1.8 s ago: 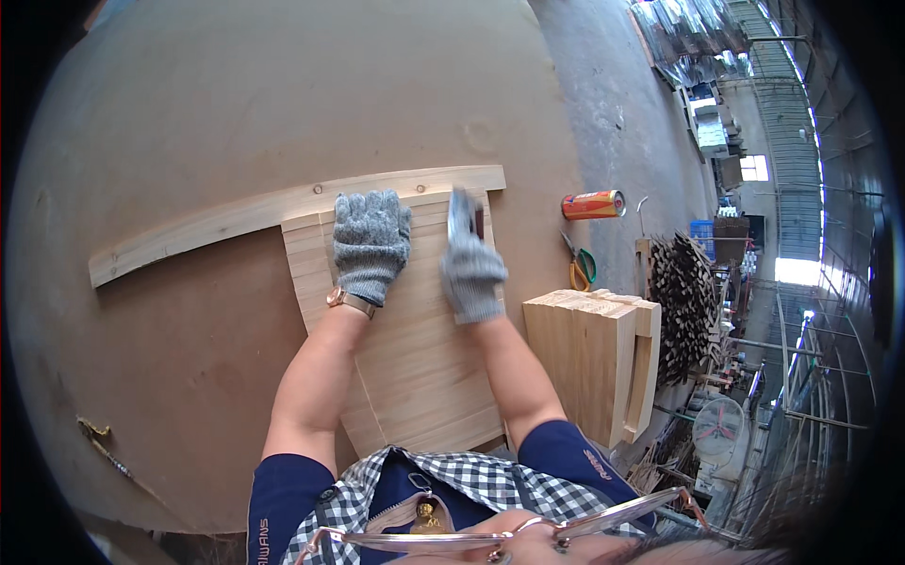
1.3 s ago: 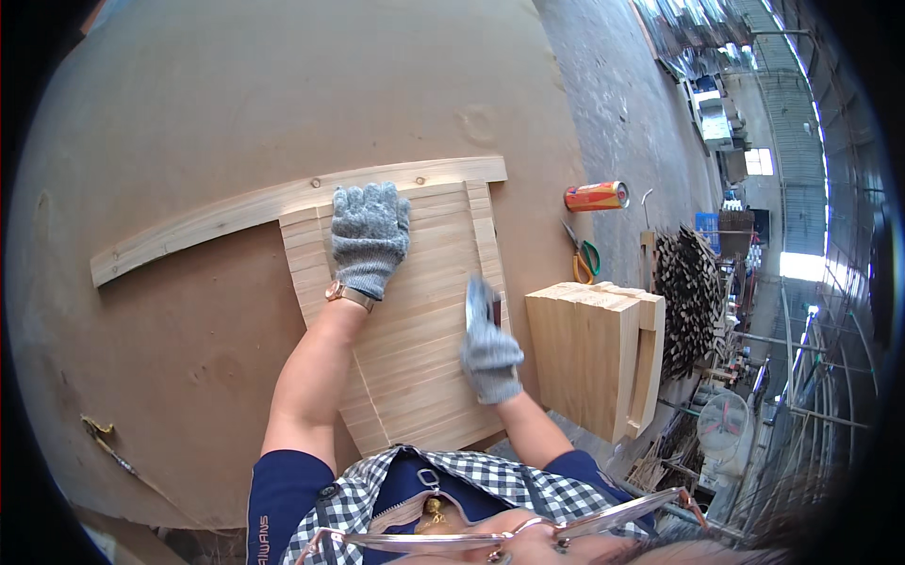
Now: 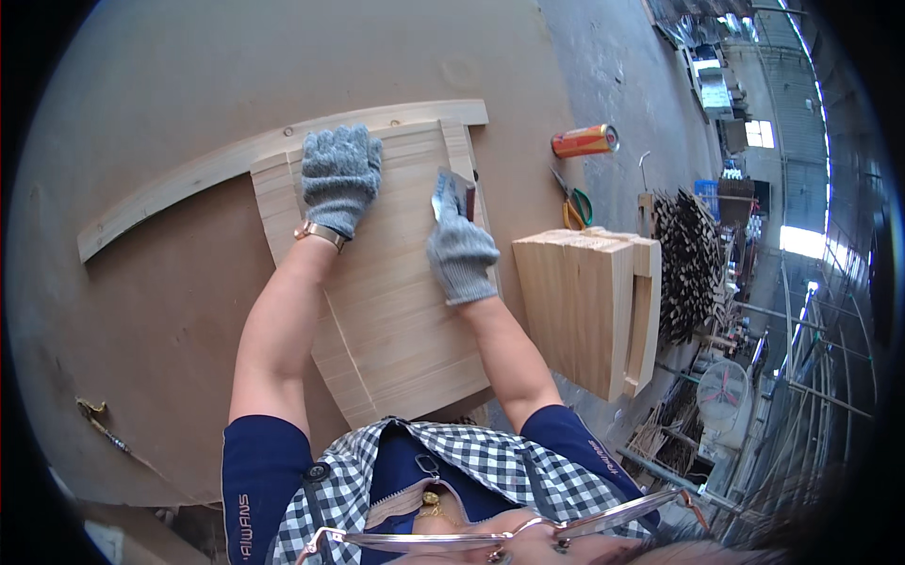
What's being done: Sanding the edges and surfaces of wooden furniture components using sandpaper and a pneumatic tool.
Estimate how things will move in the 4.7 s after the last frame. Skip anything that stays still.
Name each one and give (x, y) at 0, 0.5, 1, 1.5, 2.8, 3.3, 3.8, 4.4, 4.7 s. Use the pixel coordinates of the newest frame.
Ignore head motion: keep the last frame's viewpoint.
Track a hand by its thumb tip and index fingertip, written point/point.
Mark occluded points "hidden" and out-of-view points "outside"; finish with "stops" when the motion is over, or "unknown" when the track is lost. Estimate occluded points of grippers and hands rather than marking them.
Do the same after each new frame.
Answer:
folded red sandpaper: (461, 195) (476, 253) (566, 334) (506, 338) (509, 417) (501, 351) (554, 453) (533, 449) (559, 455)
left hand: (371, 143)/(356, 131) (378, 162)/(362, 152) (469, 434)/(475, 401) (432, 453)/(450, 425) unknown
right hand: (449, 243)/(455, 205) (474, 287)/(471, 245) (547, 356)/(552, 332) (500, 359)/(502, 345) (496, 428)/(503, 407) (489, 372)/(500, 346) (531, 467)/(542, 454) (515, 460)/(525, 444) (544, 471)/(555, 455)

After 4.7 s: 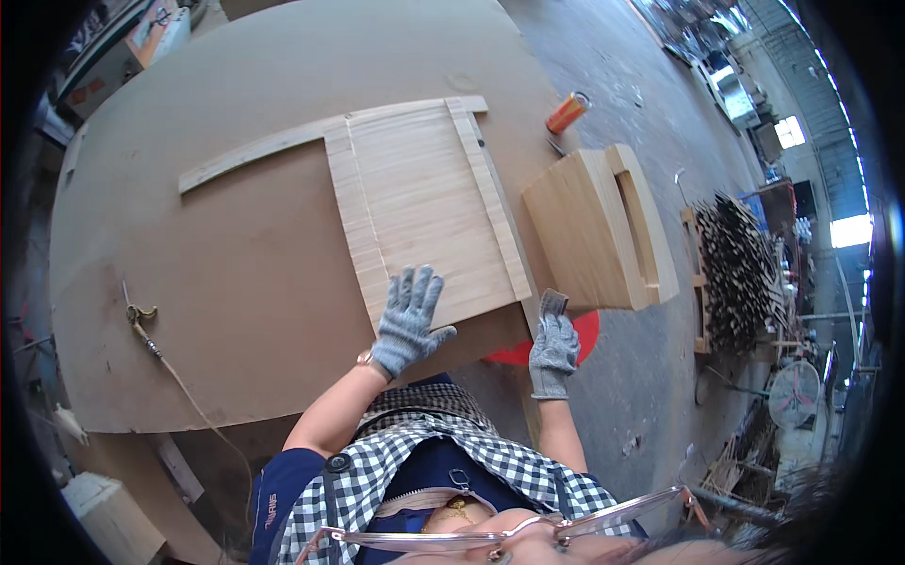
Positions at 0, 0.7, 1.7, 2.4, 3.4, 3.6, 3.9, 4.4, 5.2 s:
folded red sandpaper: (554, 304) (440, 167) (400, 233) (500, 245) (349, 369) (277, 322) stops
yellow pneumatic air blow gun: (139, 321) (139, 321) (139, 321) (139, 321) (129, 351) (135, 303) (288, 312) (437, 358) (380, 309)
left hand: (443, 327)/(430, 275) (391, 276)/(368, 252) (376, 292)/(353, 269) (384, 340)/(356, 314) (148, 348)/(146, 355) (157, 331)/(154, 335) (286, 381)/(266, 372) (423, 427)/(416, 410) (371, 390)/(359, 371)
right hand: (543, 331)/(551, 309) (428, 172)/(422, 147) (390, 246)/(372, 221) (475, 301)/(470, 266) (340, 408)/(310, 397) (278, 378)/(252, 354) (281, 373)/(308, 302) (418, 374)/(431, 360) (357, 328)/(362, 330)

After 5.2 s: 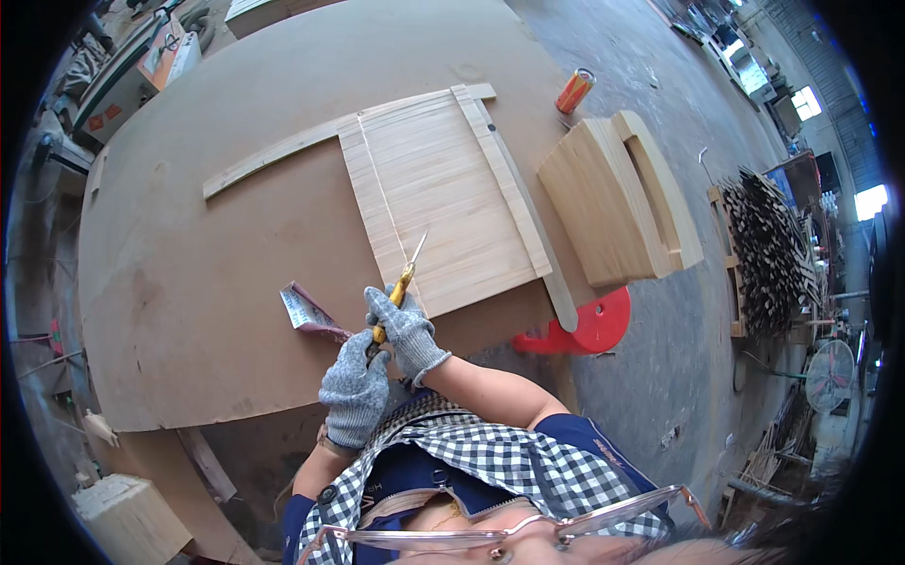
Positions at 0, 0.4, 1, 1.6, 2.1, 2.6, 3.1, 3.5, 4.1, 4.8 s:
yellow pneumatic air blow gun: (400, 288) (391, 212) (358, 251) (301, 343) (308, 364) (303, 365) (292, 271) (300, 287) (279, 299) (174, 351)
left hand: (382, 357)/(370, 338) (386, 254)/(371, 234) (357, 291)/(335, 272) (239, 397)/(230, 381) (236, 413)/(229, 398) (216, 405)/(213, 392) (218, 327)/(210, 319) (224, 342)/(219, 333) (207, 355)/(206, 351) (238, 173)/(237, 151)
right hand: (369, 297)/(377, 302) (364, 201)/(380, 206) (324, 236)/(341, 236) (227, 351)/(252, 352) (226, 373)/(250, 377) (214, 375)/(234, 372) (209, 291)/(223, 294) (215, 304)/(227, 309) (201, 333)/(209, 314) (433, 308)/(429, 308)

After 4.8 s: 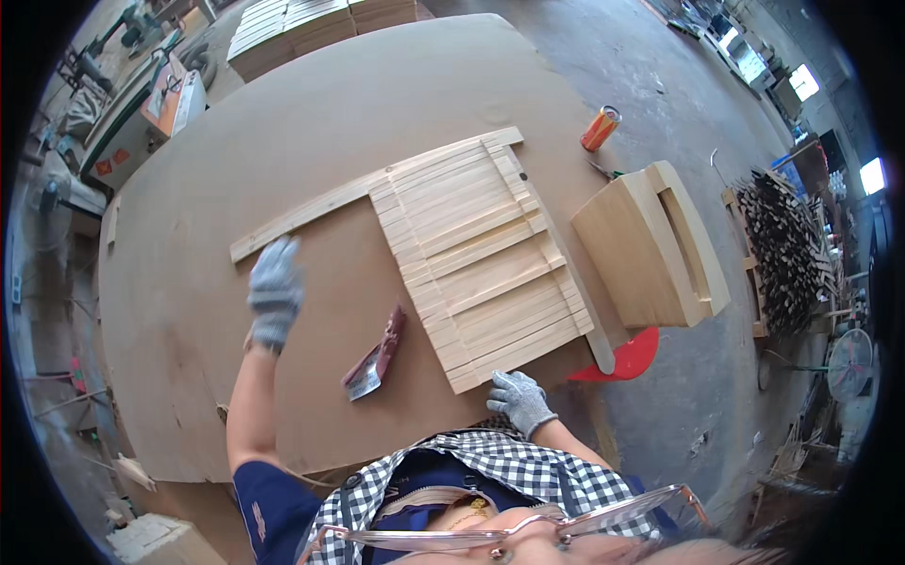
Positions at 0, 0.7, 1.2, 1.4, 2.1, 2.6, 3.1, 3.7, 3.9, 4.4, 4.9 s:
stack of wooden slats: (477, 264) (484, 256) (473, 251) (476, 257) (478, 264) (480, 256) (476, 243) (467, 239) (462, 240) (463, 259) (474, 244)
left hand: (296, 278)/(291, 255) (477, 139)/(457, 144) (562, 192)/(562, 163) (565, 199)/(564, 171) (578, 209)/(577, 181) (565, 168)/(567, 164) (564, 156)/(566, 153) (476, 113)/(464, 100) (478, 126)/(465, 124) (478, 130)/(468, 123) (473, 135)/(462, 121)
right hand: (503, 391)/(499, 391) (529, 323)/(528, 301) (535, 312)/(532, 320) (546, 316)/(542, 314) (595, 305)/(590, 313) (588, 209)/(587, 200) (580, 199)/(577, 188) (570, 177)/(578, 161) (557, 173)/(560, 165) (617, 233)/(619, 239) (582, 283)/(593, 299)

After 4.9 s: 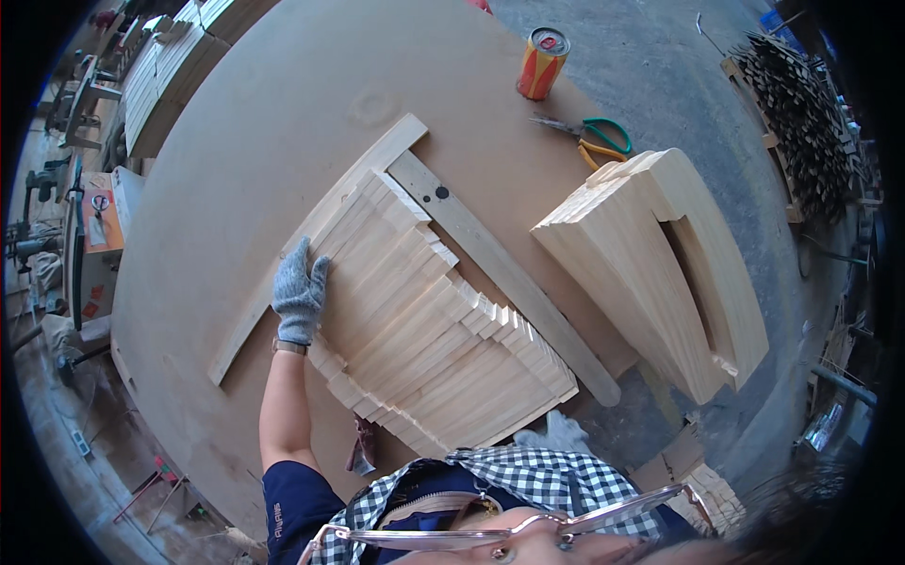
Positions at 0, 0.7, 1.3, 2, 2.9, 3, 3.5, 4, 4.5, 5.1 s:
folded red sandpaper: (363, 446) (363, 446) (363, 446) (363, 446) (363, 446) (363, 446) (373, 460) (387, 447) (540, 488) (482, 359)
stack of wooden slats: (417, 322) (433, 327) (399, 417) (430, 547) outside outside outside outside outside outside
left hand: (325, 258)/(305, 238) (347, 236)/(325, 255) (304, 437)/(259, 435) outside unknown
right hand: (525, 432)/(551, 427) (501, 415)/(524, 418) (511, 461)/(510, 445) (481, 486)/(479, 478) (419, 524)/(428, 516) (420, 521)/(430, 514) (364, 530)/(380, 511) (406, 524)/(411, 518) outside (544, 421)/(537, 406)

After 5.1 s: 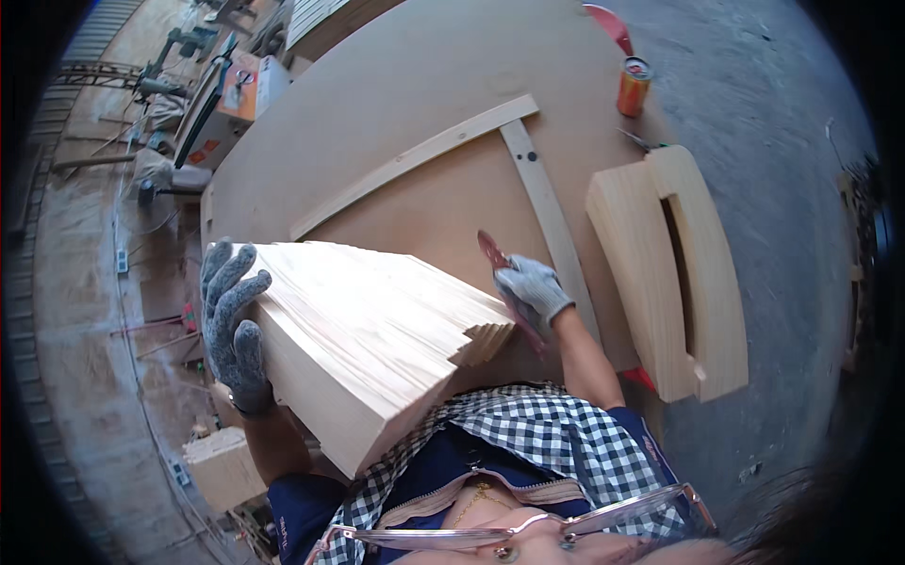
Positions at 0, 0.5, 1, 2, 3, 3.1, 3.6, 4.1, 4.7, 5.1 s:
folded red sandpaper: (502, 271) (473, 316) (412, 298) (288, 335) (240, 384) (294, 469) (455, 327) (442, 282) (470, 329) (455, 344)
stack of wooden slats: (368, 332) (332, 346) (302, 361) (271, 375) (301, 417) (301, 382) (336, 364) (352, 324) (344, 362) (339, 397)
left hand: (253, 326)/(264, 277) (228, 345)/(232, 285) (229, 358)/(225, 312) (219, 356)/(195, 312) (229, 389)/(196, 354) (232, 379)/(202, 342) (229, 342)/(209, 307) (253, 303)/(232, 267) (266, 326)/(257, 278) (253, 344)/(267, 314)
right hand: (502, 271)/(506, 267) (471, 332)/(475, 327) (405, 309)/(408, 304) (263, 333)/(278, 323) (233, 424)/(232, 413) (285, 480)/(282, 463) (434, 316)/(437, 314) (413, 239)/(414, 238) (466, 333)/(461, 327) (463, 385)/(453, 356)

